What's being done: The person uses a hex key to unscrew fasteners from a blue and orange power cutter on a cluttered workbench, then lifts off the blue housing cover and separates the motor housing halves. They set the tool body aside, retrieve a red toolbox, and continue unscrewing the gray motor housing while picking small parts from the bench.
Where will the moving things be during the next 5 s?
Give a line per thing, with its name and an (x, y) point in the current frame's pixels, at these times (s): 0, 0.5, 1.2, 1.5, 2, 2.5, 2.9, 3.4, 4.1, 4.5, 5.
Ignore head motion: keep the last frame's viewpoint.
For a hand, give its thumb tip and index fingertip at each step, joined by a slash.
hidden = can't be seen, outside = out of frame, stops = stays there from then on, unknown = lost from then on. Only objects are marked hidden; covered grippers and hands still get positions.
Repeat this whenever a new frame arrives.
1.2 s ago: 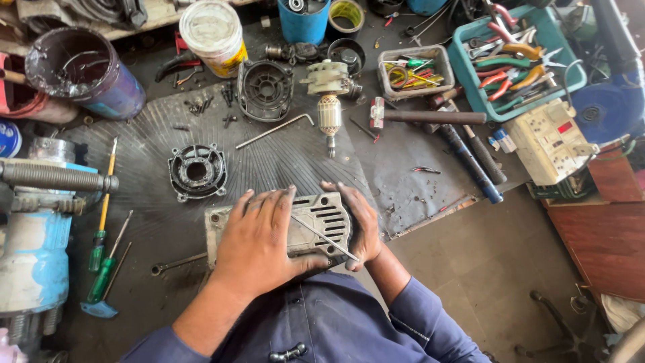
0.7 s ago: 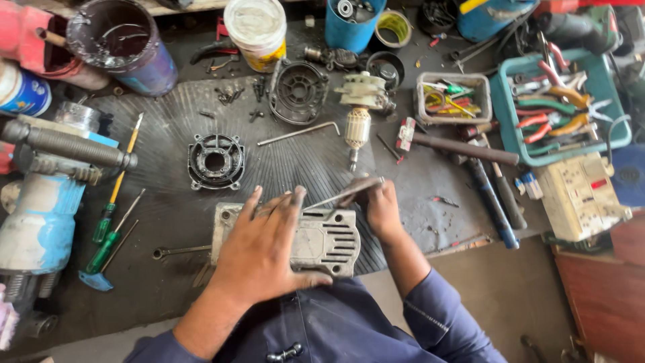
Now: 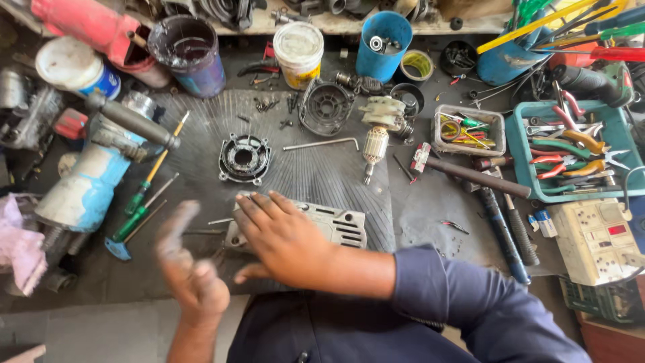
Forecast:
long silver hex key: (228, 220) (267, 216) (314, 210) (313, 184) (258, 203) (262, 200) (266, 198) (270, 195) (305, 181) (317, 233) (335, 219)
left hand: (211, 255)/(183, 213) (229, 243)/(226, 226) (382, 245)/(400, 232) (354, 141)/(348, 140) (253, 303)/(234, 285) (227, 264)/(226, 254) (369, 236)/(380, 207) (244, 196)/(229, 192) (318, 146)/(319, 142) (311, 291)/(316, 287) (279, 231)/(279, 223)
right hand: (242, 274)/(239, 208) (340, 285)/(362, 203) (331, 275)/(341, 217) (330, 274)/(353, 205) (328, 277)/(352, 205) (328, 276)/(353, 205) (327, 276)/(345, 215) (328, 278)/(353, 206) (329, 275)/(354, 204) (329, 278)/(350, 209) (329, 275)/(355, 204)

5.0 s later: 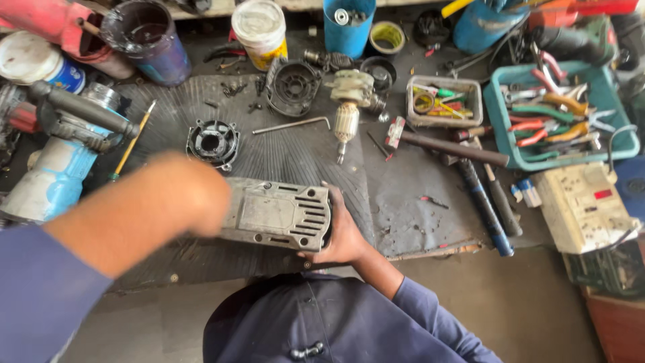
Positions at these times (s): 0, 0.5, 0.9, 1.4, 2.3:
long silver hex key: (297, 196) (314, 182) (262, 161) (271, 161) (235, 238)
left hand: (237, 210)/(241, 203) (226, 185)/(228, 183) (250, 152)/(250, 149) (259, 177)/(285, 161) (266, 199)/(245, 196)

